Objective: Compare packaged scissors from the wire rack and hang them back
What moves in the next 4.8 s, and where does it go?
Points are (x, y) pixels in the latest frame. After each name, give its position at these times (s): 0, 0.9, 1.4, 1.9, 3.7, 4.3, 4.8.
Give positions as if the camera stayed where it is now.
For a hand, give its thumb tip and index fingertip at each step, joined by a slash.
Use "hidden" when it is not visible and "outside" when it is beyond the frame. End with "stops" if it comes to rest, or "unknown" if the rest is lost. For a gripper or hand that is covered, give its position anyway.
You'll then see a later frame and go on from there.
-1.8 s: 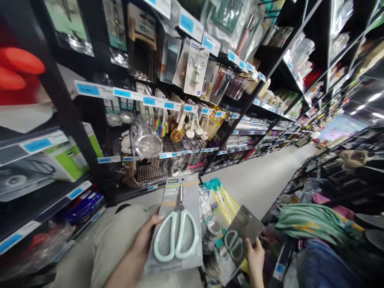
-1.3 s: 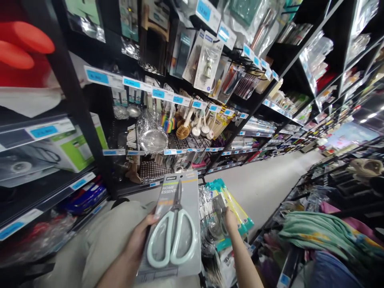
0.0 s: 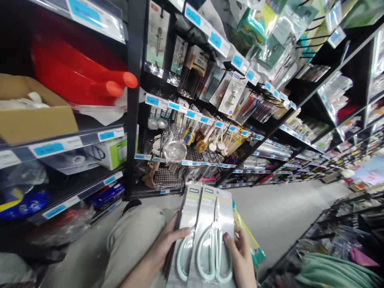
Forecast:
packaged mint-green scissors: (214, 238) (234, 238) (228, 236) (231, 239) (229, 240) hidden hidden
packaged mint-green scissors: (188, 232) (195, 236) (195, 236) (195, 237) (245, 233) (226, 235) (226, 233)
left hand: (191, 227)/(192, 211) (188, 220)/(187, 207) (188, 219)/(186, 207) (190, 221)/(187, 208) stops
right hand: (228, 232)/(229, 230) (243, 237)/(245, 232) (236, 242)/(235, 239) (240, 229)/(240, 227) (253, 239)/(254, 232) (233, 235)/(232, 230) unknown

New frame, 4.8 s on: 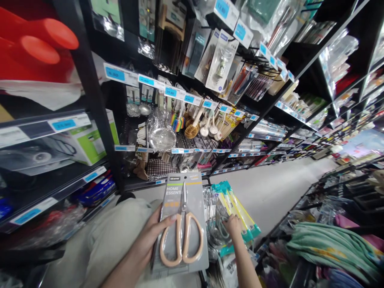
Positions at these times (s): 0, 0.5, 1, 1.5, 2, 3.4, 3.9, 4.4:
packaged mint-green scissors: (223, 215) (223, 213) (219, 209) (215, 207) (216, 212) stops
packaged peach scissors: (182, 225) (182, 225) (183, 226) (184, 225) (186, 227) (246, 256) (237, 256) (235, 250)
packaged mint-green scissors: hidden hidden hidden hidden hidden (177, 230) (185, 229) (186, 229)

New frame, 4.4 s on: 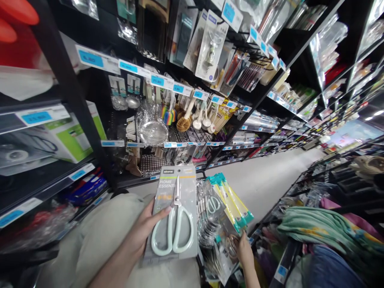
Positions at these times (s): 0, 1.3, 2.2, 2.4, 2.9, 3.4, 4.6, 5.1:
packaged mint-green scissors: (174, 216) (237, 201) (210, 198) (210, 201) stops
packaged pink scissors: hidden (173, 215) (174, 214) (176, 215) (186, 219) (244, 225) hidden hidden
packaged pale pink scissors: hidden hidden hidden hidden (163, 218) (173, 211) (179, 214) (205, 215)
right hand: (238, 238)/(243, 231) (244, 207)/(243, 202) (216, 197)/(219, 190) (218, 192)/(215, 191) (197, 220)/(197, 215) (253, 232)/(254, 228) (226, 225)/(224, 219) (220, 225)/(218, 217)

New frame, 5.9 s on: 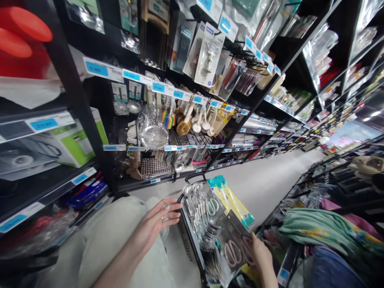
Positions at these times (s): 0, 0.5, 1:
packaged pale pink scissors: (242, 239) (241, 245) (229, 240)
right hand: (251, 240)/(249, 234) (249, 240)/(248, 237) (236, 241)/(237, 236)

